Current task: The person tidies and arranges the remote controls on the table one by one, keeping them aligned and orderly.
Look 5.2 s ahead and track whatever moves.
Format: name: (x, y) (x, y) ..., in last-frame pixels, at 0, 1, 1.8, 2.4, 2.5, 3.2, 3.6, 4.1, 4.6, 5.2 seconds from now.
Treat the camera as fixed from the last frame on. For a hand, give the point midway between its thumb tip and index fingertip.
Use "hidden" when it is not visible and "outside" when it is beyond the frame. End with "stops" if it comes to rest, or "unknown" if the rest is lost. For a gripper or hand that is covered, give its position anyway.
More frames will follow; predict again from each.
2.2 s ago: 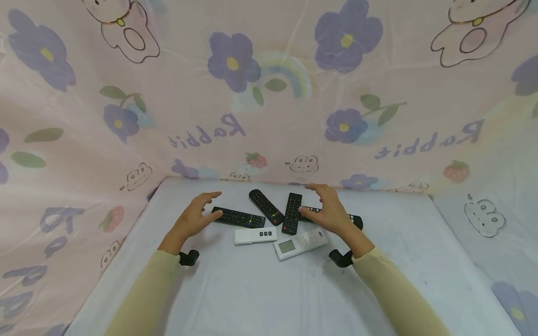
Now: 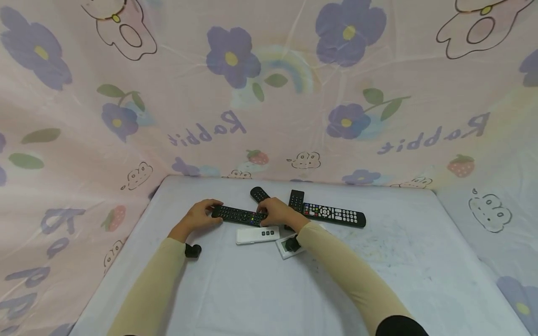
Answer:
long black remote with small colored buttons: (239, 216) (239, 216) (238, 216) (238, 215) (238, 214) (238, 212) (234, 218) (229, 226) (225, 233) (222, 239)
left hand: (223, 213) (223, 214) (223, 214) (222, 214) (222, 214) (219, 220) (216, 231) (213, 245) (213, 252) (212, 262)
right hand: (260, 220) (259, 220) (257, 221) (256, 219) (256, 218) (260, 211) (258, 208) (251, 210) (245, 212) (237, 216)

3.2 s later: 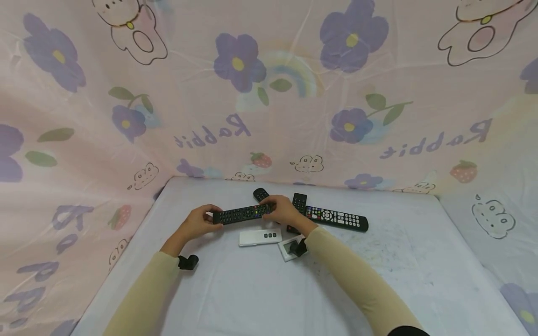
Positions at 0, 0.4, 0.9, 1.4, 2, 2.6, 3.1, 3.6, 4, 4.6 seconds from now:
long black remote with small colored buttons: (241, 214) (238, 219) (232, 227) (229, 233) (225, 240) stops
left hand: (223, 221) (220, 231) (216, 245) (216, 253) (215, 262) (219, 264) (219, 265) (219, 264) (219, 263) (233, 241)
right hand: (263, 212) (261, 210) (254, 212) (248, 213) (240, 218) (240, 218) (239, 219) (239, 219) (240, 217) (261, 219)

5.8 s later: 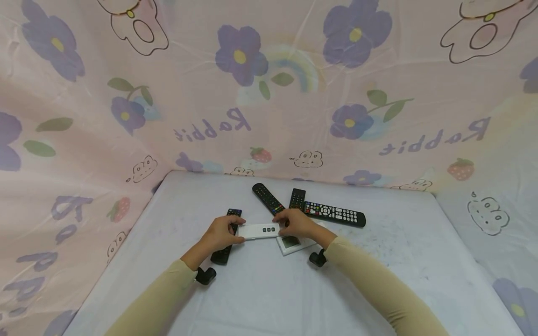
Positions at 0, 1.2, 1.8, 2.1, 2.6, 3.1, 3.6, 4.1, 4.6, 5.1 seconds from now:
slim white remote with dark buttons: (259, 231) (258, 231) (259, 231) (260, 230) (259, 227) (258, 229) (255, 232) (252, 235) (250, 237) (246, 237)
left hand: (247, 233) (247, 233) (249, 235) (249, 234) (248, 233) (249, 236) (247, 242) (248, 250) stops
right hand: (277, 230) (274, 231) (271, 232) (271, 231) (272, 227) (272, 226) (269, 224) (263, 223) (258, 224) (253, 225)

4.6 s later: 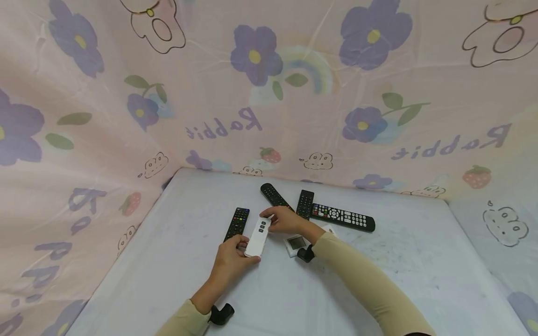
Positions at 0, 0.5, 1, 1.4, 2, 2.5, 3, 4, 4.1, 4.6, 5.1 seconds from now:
white remote with LCD screen: (301, 243) (301, 243) (301, 243) (301, 243) (301, 243) (301, 243) (301, 243) (301, 243) (301, 243) (301, 243) (315, 239)
left hand: (256, 253) (254, 253) (252, 252) (252, 255) (250, 254) (250, 255) (249, 256) (271, 247) (273, 246) (284, 242) (291, 244)
right hand: (266, 224) (261, 225) (259, 224) (257, 226) (257, 226) (257, 226) (257, 227) (290, 221) (295, 222) (315, 222) (330, 228)

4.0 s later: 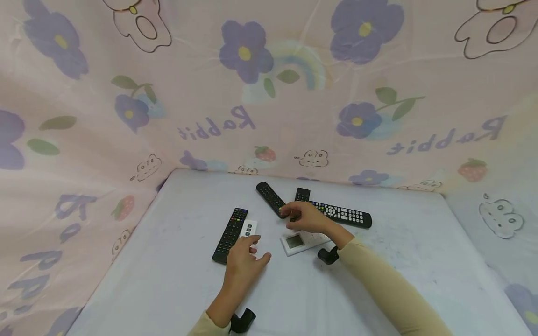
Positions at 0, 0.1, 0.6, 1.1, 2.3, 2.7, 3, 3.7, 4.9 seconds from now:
white remote with LCD screen: (307, 240) (307, 240) (307, 240) (310, 240) (309, 238) (309, 240) (312, 242) (306, 237) (290, 235)
left hand: (267, 247) (269, 246) (281, 242) (288, 243) (291, 248) (291, 248) (295, 250) (283, 238) (266, 223)
right hand: (286, 221) (291, 221) (312, 220) (326, 226) (329, 232) (329, 233) (331, 237) (328, 238) (310, 249)

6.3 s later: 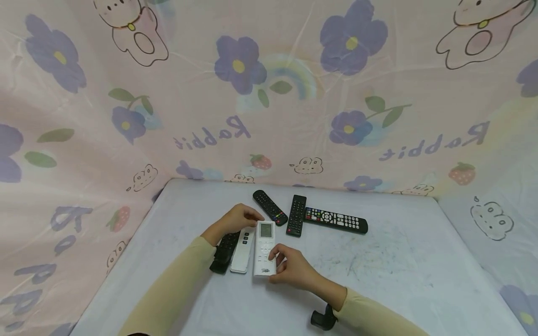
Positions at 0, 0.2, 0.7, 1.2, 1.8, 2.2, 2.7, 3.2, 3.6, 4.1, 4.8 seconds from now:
left hand: (263, 223) (263, 224) (263, 227) (264, 229) (264, 229) (260, 215) (256, 197) stops
right hand: (272, 273) (270, 275) (268, 275) (268, 275) (268, 276) (279, 243) (281, 219) stops

